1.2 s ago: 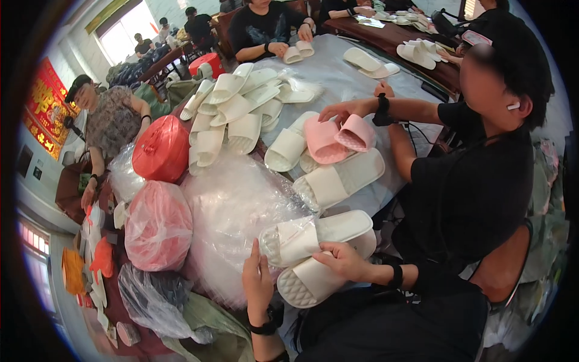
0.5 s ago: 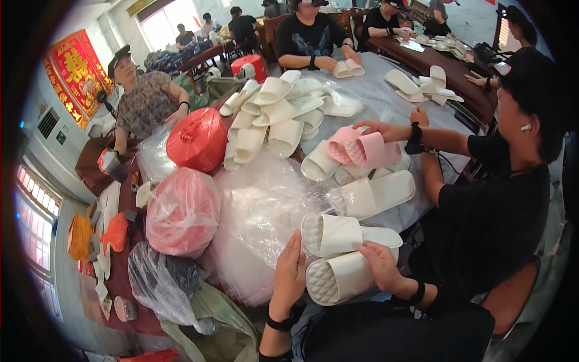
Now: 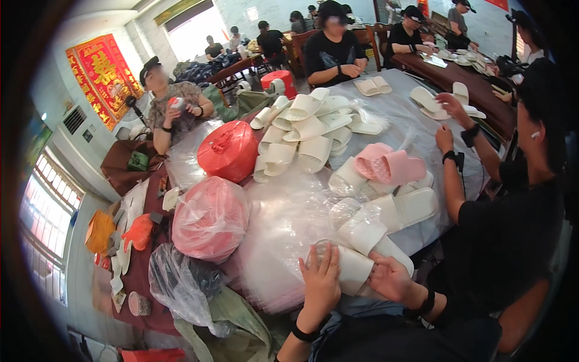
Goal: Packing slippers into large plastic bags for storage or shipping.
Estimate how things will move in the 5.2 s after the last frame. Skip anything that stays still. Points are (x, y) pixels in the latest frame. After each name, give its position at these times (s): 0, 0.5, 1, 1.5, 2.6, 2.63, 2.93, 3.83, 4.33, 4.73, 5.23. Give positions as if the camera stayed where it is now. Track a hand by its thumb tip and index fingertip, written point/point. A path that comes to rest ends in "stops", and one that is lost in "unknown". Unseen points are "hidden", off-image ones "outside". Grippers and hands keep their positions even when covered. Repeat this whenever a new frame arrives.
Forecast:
white slide slipper: (375, 241) (365, 227) (353, 227) (337, 227) (339, 230) (338, 230) (338, 229) (337, 227) (333, 227) (327, 219) (327, 217)
white slide slipper: (350, 269) (337, 246) (326, 246) (309, 244) (304, 245) (304, 244) (301, 239) (299, 237) stops
clear plastic bag: (339, 237) (339, 209) (303, 205) (311, 226) (310, 227) (310, 226) (313, 225) (314, 231) stops
left hand: (337, 270)/(337, 248) (352, 286)/(364, 263) (310, 264)/(286, 252) (314, 266)/(316, 257) (306, 268)/(310, 260) (306, 268)/(310, 260) (307, 269)/(309, 259) (312, 271)/(309, 259) (312, 272)/(309, 263) stops
right hand: (379, 258)/(358, 250) (371, 245)/(349, 239) (361, 240)/(340, 236) (330, 227)/(315, 221) (332, 288)/(323, 267) (331, 286)/(323, 265) (324, 275)/(320, 257) (326, 274)/(320, 255) (339, 274)/(336, 253) (322, 268)/(326, 249) (338, 263)/(337, 241)

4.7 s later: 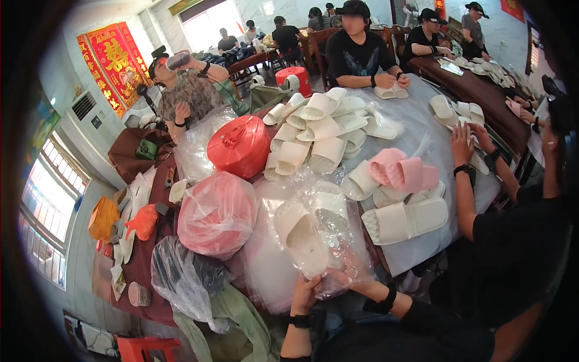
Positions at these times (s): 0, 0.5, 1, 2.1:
right hand: (327, 272)/(332, 253) (343, 267)/(343, 245) (338, 267)/(339, 245) (398, 268)/(403, 183)

